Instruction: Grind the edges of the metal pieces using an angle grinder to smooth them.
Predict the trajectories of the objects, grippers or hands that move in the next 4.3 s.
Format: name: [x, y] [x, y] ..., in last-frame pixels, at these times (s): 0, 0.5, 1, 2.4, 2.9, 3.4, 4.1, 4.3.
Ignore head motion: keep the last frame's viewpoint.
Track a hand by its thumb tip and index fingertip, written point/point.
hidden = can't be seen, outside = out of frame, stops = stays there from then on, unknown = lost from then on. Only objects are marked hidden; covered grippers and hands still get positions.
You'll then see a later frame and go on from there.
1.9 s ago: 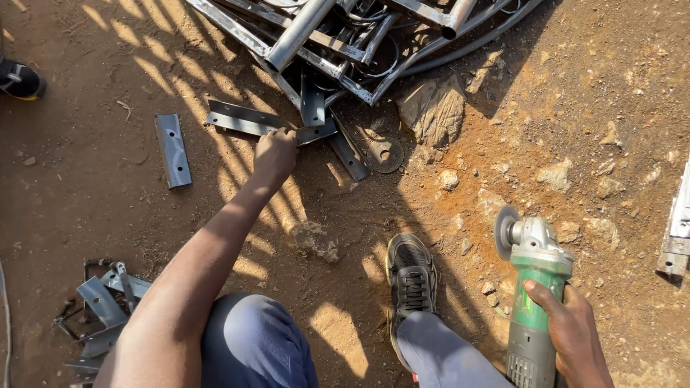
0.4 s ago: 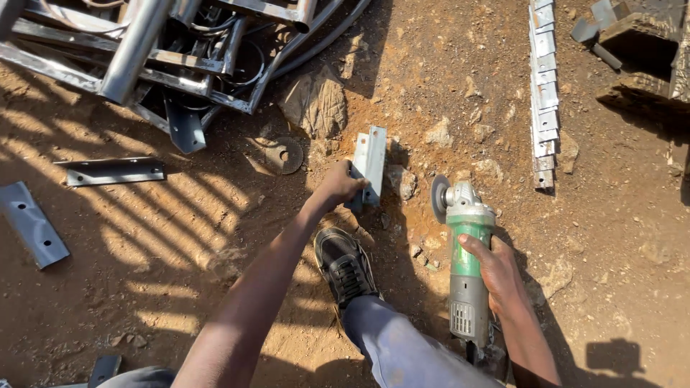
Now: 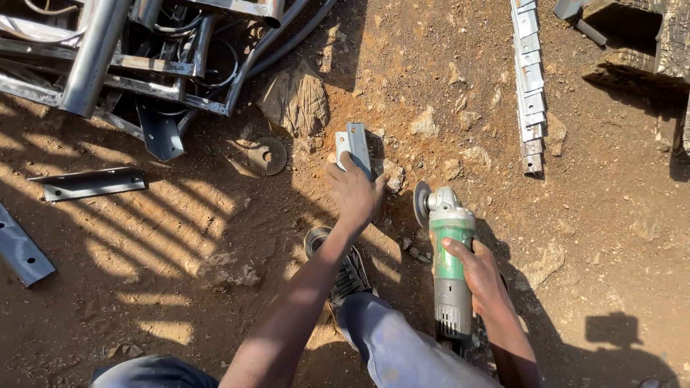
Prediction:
green angle grinder: [452, 264] [468, 249] [453, 252] [455, 259] [455, 265] [461, 268] [444, 259] [449, 253]
steel angle bracket with holes: [359, 151] [340, 172] [338, 182] hidden hidden hidden hidden hidden
steel angle bracket with holes: [161, 130] [161, 130] [162, 144] [340, 168] [341, 171] [338, 168] [333, 176] [339, 187]
left hand: [379, 176]/[342, 156] [322, 172]/[320, 175] [160, 149]/[162, 154] [333, 173]/[326, 166] [329, 174]/[333, 180] [328, 180]/[330, 183] [313, 176]/[317, 176] [164, 177]/[163, 168]
right hand: [440, 240]/[445, 248] [463, 237]/[468, 240] [446, 234]/[449, 231] [446, 243]/[450, 239] [445, 248]/[449, 246] [452, 249]/[456, 246] [432, 242]/[435, 245] [439, 238]/[446, 242]

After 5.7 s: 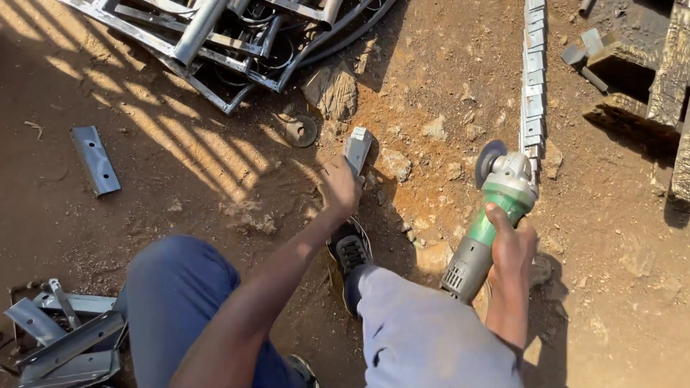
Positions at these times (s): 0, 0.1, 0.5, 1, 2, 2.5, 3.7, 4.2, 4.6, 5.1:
green angle grinder: [491, 224] [480, 226] [443, 211] [451, 205] [427, 229] [410, 212] [396, 179] [400, 166] [407, 158] [403, 141]
steel angle bracket with holes: [96, 160] [96, 160] [96, 160] [96, 160] [355, 155] stops
left hand: [352, 176]/[341, 162] [358, 179]/[350, 166] [343, 157]/[343, 162] [101, 157]/[66, 158] [363, 178]/[339, 165] [354, 186]/[338, 175] [355, 185]/[337, 171] [350, 190]/[338, 184] [354, 186]/[338, 178] [354, 186]/[339, 179]
right hand: [484, 206]/[494, 217] [477, 203]/[484, 212] [441, 194]/[446, 195] [433, 196]/[450, 211] [421, 216]/[426, 215] [395, 202]/[411, 213] [383, 173]/[402, 180] [386, 156]/[409, 164] [390, 148]/[415, 152] [387, 141]/[414, 135]

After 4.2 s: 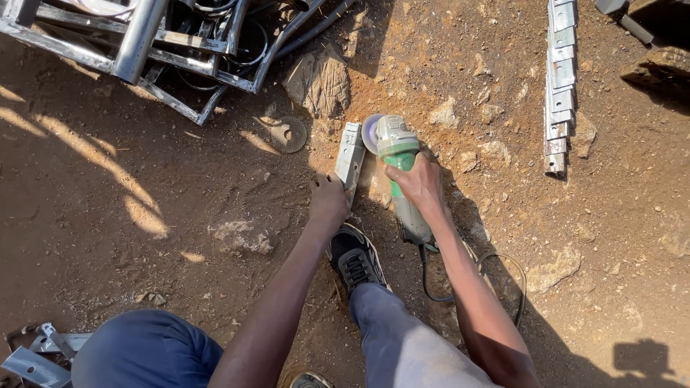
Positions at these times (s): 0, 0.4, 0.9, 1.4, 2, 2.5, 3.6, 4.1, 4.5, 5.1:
green angle grinder: [401, 175] [408, 163] [402, 147] [429, 159] [396, 167] [407, 161] [407, 119] [416, 109] [428, 111] [393, 105]
steel angle bracket with holes: [347, 165] [350, 161] [347, 164] [348, 163] [331, 174] [333, 169] [337, 168] [331, 164] [337, 164] [337, 168]
right hand: [383, 166]/[411, 169] [387, 156]/[418, 154] [382, 150]/[415, 137] [407, 163]/[436, 147] [373, 177]/[406, 158] [381, 168]/[410, 147] [372, 121]/[403, 103] [384, 120]/[418, 102] [395, 113]/[429, 96] [355, 105]/[386, 96]

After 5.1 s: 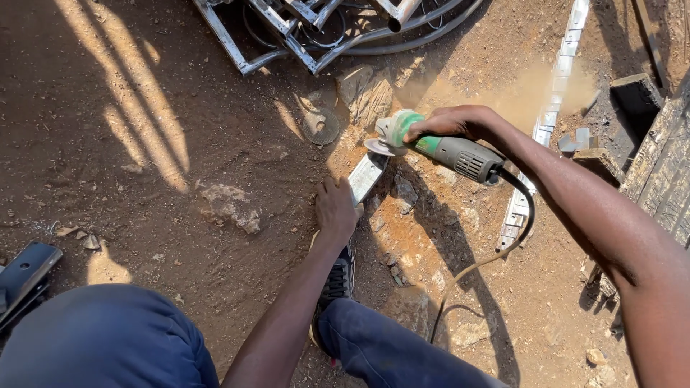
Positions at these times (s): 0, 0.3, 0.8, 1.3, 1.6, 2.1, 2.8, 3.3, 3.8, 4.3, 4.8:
green angle grinder: [433, 145] [466, 165] [432, 189] [474, 289] [455, 323] [472, 335] [462, 327] [461, 326] [460, 325] [459, 322] [430, 301]
steel angle bracket with holes: [364, 178] [365, 175] [363, 180] [366, 175] [371, 181] [391, 192] [378, 184] [366, 179] [357, 171] [340, 160] [344, 164]
left hand: [361, 206]/[343, 188] [362, 206]/[343, 188] [362, 206]/[343, 189] [376, 196]/[354, 167] [387, 188]/[358, 168] [408, 193]/[387, 211] [368, 192]/[384, 178] [351, 189]/[370, 169] [338, 179]/[357, 157] [324, 168]/[346, 143] [329, 174]/[347, 149]
right hand: [406, 131]/[425, 135] [440, 150]/[459, 158] [404, 190]/[424, 187] [452, 273]/[469, 278] [441, 306]/[450, 316] [463, 310]/[467, 324] [455, 304]/[458, 318] [454, 303]/[457, 318] [451, 304]/[455, 318] [452, 302]/[456, 317] [416, 290]/[429, 298]

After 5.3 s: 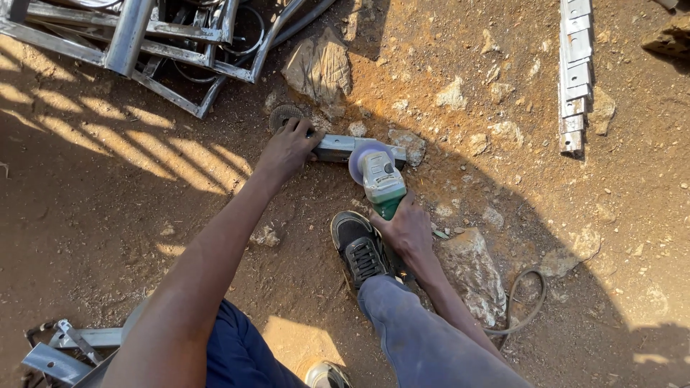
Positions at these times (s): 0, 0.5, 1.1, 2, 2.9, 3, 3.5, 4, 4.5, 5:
green angle grinder: [390, 203] [391, 220] [392, 212] [401, 219] [405, 218] [408, 219] [409, 225] [423, 193] [422, 184] [427, 184]
right hand: [363, 212]/[402, 198] [367, 231]/[401, 214] [370, 226]/[404, 210] [398, 207]/[391, 205] [404, 206]/[400, 201] [404, 208]/[401, 203] [405, 208]/[399, 211] [399, 195]/[422, 190] [390, 183]/[418, 174] [398, 182]/[424, 176]

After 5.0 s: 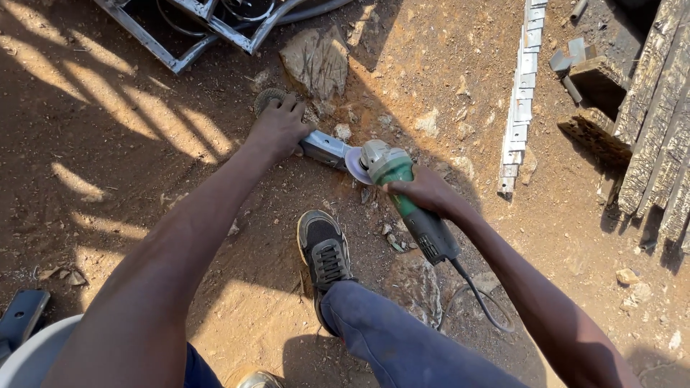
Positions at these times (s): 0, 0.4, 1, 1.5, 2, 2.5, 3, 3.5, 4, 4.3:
green angle grinder: [405, 198] [415, 200] [407, 194] [434, 244] [429, 264] [411, 260] [403, 244] [385, 251] stops
steel angle bracket with holes: [322, 148] [321, 146] [319, 145] [306, 137] [306, 136] [290, 141] [296, 137] stops
left hand: [299, 156]/[307, 130] [300, 156]/[309, 127] [297, 155]/[308, 128] [326, 174]/[332, 133] [317, 157]/[330, 136] [311, 168]/[318, 133] [320, 165]/[319, 131] [322, 164]/[322, 130] [316, 161]/[322, 127] [315, 161]/[320, 128]
right hand: [381, 191]/[401, 191] [391, 193]/[406, 192] [387, 190]/[400, 189] [425, 220]/[428, 228] [419, 244]/[423, 250] [404, 250]/[413, 257] [392, 238]/[404, 239] [371, 244]/[388, 245] stops

